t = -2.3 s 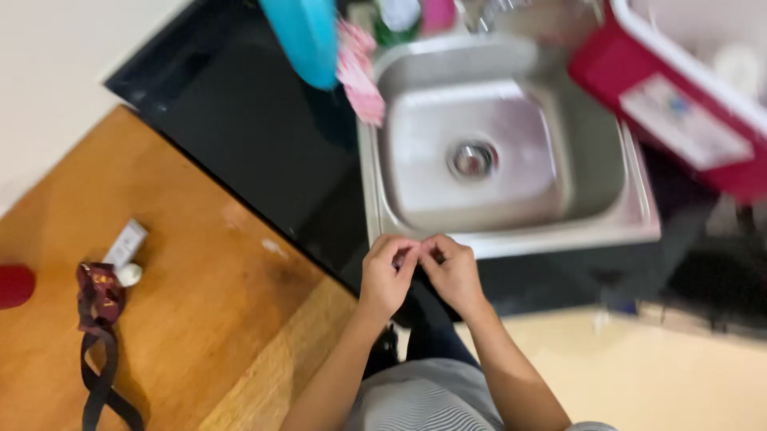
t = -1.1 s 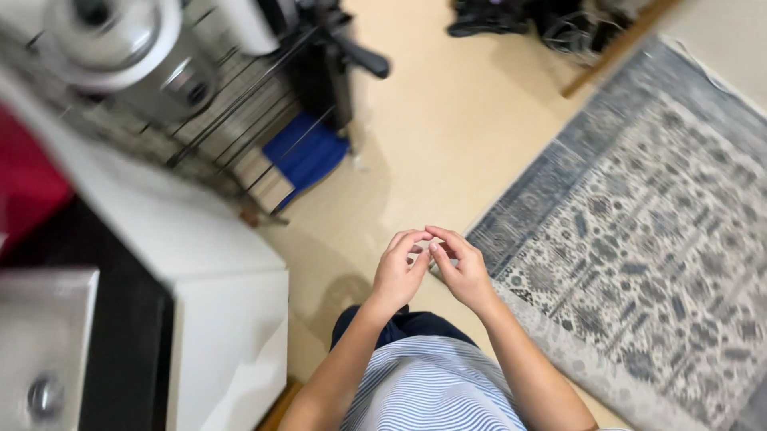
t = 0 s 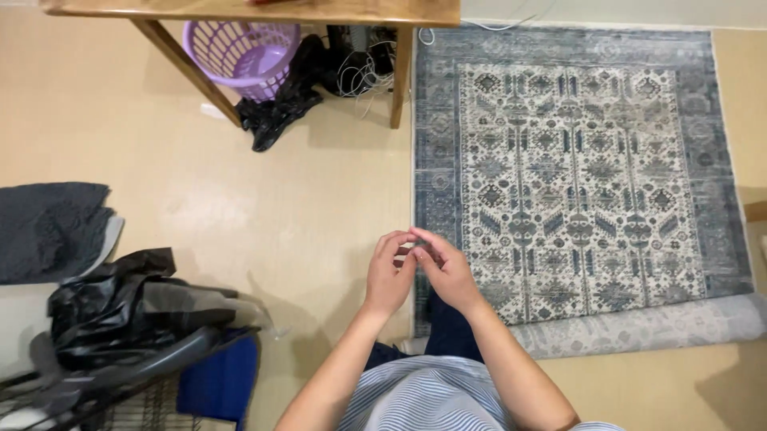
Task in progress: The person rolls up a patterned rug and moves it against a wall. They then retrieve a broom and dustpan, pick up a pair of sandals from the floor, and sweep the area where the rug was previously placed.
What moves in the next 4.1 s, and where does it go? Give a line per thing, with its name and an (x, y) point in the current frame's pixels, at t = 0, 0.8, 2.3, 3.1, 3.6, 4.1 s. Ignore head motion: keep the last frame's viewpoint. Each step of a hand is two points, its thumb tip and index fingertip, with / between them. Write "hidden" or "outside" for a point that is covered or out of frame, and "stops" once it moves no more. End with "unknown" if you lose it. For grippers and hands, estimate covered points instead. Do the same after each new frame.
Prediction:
left hand: (413, 254)/(414, 238) (518, 142)/(517, 128) (608, 92)/(604, 68) (601, 106)/(599, 85) (599, 123)/(600, 104) (569, 153)/(568, 136)
right hand: (418, 253)/(413, 230) (520, 143)/(514, 124) (617, 86)/(618, 70) (605, 103)/(601, 93) (605, 117)/(599, 108) (576, 144)/(570, 137)

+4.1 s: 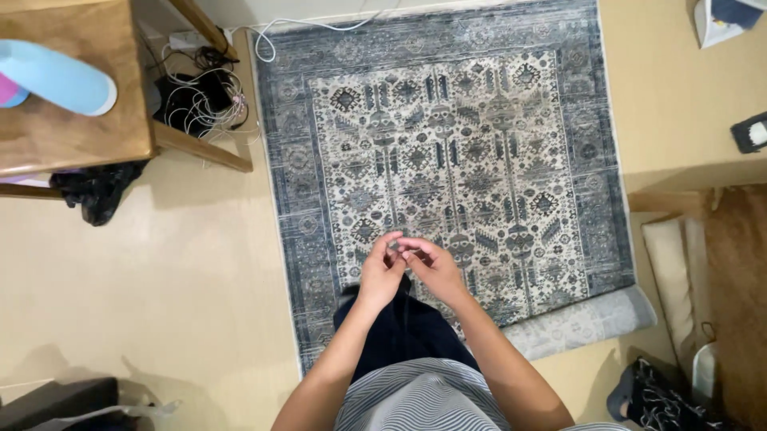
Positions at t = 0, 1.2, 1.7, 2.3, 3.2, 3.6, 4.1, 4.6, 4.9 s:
blue and cream patterned rug: (449, 186) (449, 186) (449, 186) (438, 120) (428, 110) (430, 107) (420, 99) (425, 90) (432, 88)
left hand: (404, 257)/(400, 235) (333, 300)/(330, 284) (352, 288)/(343, 261) (375, 254)/(360, 239) (391, 221)/(385, 203) (382, 210)/(376, 188) (358, 184)/(348, 162) (353, 197)/(335, 190) (337, 216)/(317, 223)
right hand: (406, 255)/(400, 243) (334, 301)/(329, 292) (353, 287)/(346, 265) (406, 244)/(410, 230) (410, 193)/(394, 179) (405, 200)/(388, 176) (396, 180)/(389, 158) (415, 179)/(410, 160) (418, 173)/(438, 167)

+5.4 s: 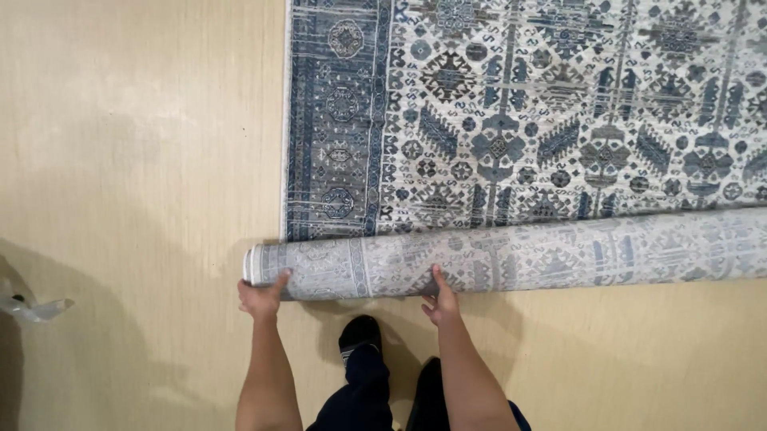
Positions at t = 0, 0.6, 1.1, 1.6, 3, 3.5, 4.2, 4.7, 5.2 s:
blue and cream patterned rug: (515, 150) (519, 145) (519, 141) (505, 149) (485, 174) (487, 183) (483, 160) (484, 157) (451, 168)
left hand: (290, 275)/(237, 281) (273, 213)/(245, 206) (353, 262)/(349, 266) (346, 250)/(353, 246) (350, 270)/(359, 271) (352, 260)/(356, 267) (381, 262)/(367, 271) (377, 268)/(368, 277) (322, 274)/(308, 289)
right hand: (437, 269)/(434, 276) (455, 222)/(452, 234) (453, 196)/(451, 198) (445, 270)/(468, 269) (460, 269)/(450, 277) (470, 282)/(467, 286) (460, 232)/(451, 233) (461, 257)/(456, 257) (424, 246)/(455, 232)

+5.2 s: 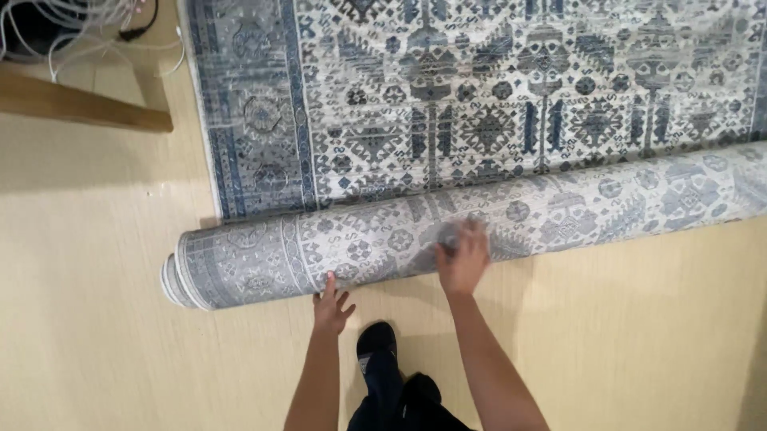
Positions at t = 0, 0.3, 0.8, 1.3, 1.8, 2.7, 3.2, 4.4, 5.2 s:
blue and cream patterned rug: (473, 144) (458, 161) (455, 172) (449, 182) (457, 182) (496, 204) (475, 196) (479, 232) (452, 184)
left hand: (328, 274)/(316, 287) (290, 287)/(283, 299) (314, 296)/(317, 297) (305, 302)/(309, 305) (288, 299)/(297, 295) (362, 297)/(342, 300) (354, 254)/(335, 253) (408, 340)/(401, 292) (356, 301)/(374, 250)
right hand: (443, 240)/(480, 223) (399, 256)/(396, 224) (379, 276)/(382, 244) (351, 296)/(359, 221) (350, 291)/(371, 250) (478, 300)/(492, 321) (468, 254)/(468, 257) (491, 343)/(475, 334) (464, 267)/(459, 265)

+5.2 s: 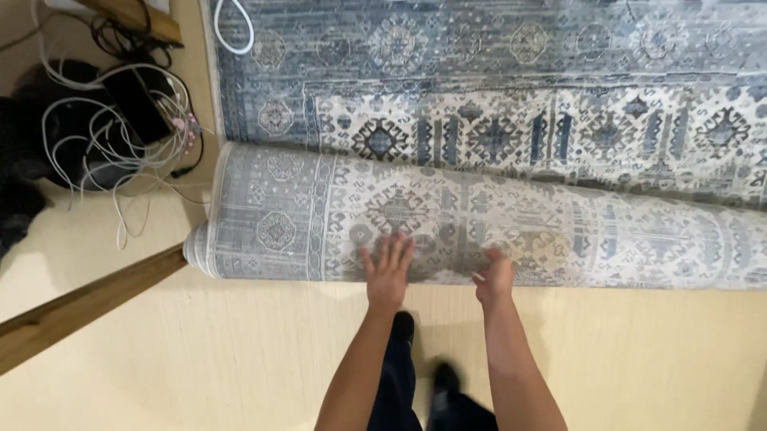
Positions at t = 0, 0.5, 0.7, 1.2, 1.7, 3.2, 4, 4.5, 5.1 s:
blue and cream patterned rug: (479, 174) (458, 186) (456, 197) (489, 196) (508, 175) (630, 235) (588, 200) (537, 148) (514, 145)
left hand: (392, 278)/(408, 234) (353, 289)/(354, 240) (339, 299)/(341, 248) (425, 291)/(426, 245) (435, 283)/(439, 233) (608, 306)/(586, 260) (599, 317)/(582, 265) (573, 224)/(568, 170) (583, 174)/(558, 114)
right hand: (492, 250)/(488, 248) (535, 288)/(524, 290) (553, 295)/(528, 295) (554, 252)/(531, 245) (553, 269)/(552, 283) (670, 289)/(684, 249) (663, 308)/(660, 296) (642, 239)/(652, 234) (648, 225)/(607, 229)

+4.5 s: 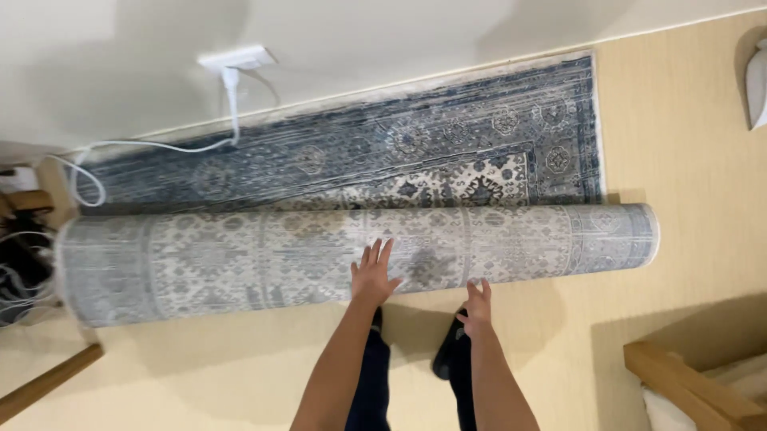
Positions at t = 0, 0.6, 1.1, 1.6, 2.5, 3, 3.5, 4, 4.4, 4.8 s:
blue and cream patterned rug: (360, 227) (360, 221) (370, 220) (362, 169) (360, 157) (359, 160) (334, 173) (288, 217) stops
left hand: (399, 281)/(389, 240) (412, 239)/(394, 194) (411, 233)/(387, 217) (385, 226)/(375, 197) (352, 225)/(366, 203) (343, 199)/(359, 181) (376, 226)/(366, 202) (389, 223)/(376, 205) (409, 221)/(395, 203) (402, 190)/(376, 171)
right hand: (467, 284)/(481, 278) (482, 271)/(466, 275) (489, 261)/(477, 260) (447, 198)/(450, 191) (425, 203)/(423, 209) (424, 169)/(424, 179) (389, 181)/(400, 159) (402, 220)/(410, 204) (418, 201)/(429, 187) (413, 170)/(422, 148)

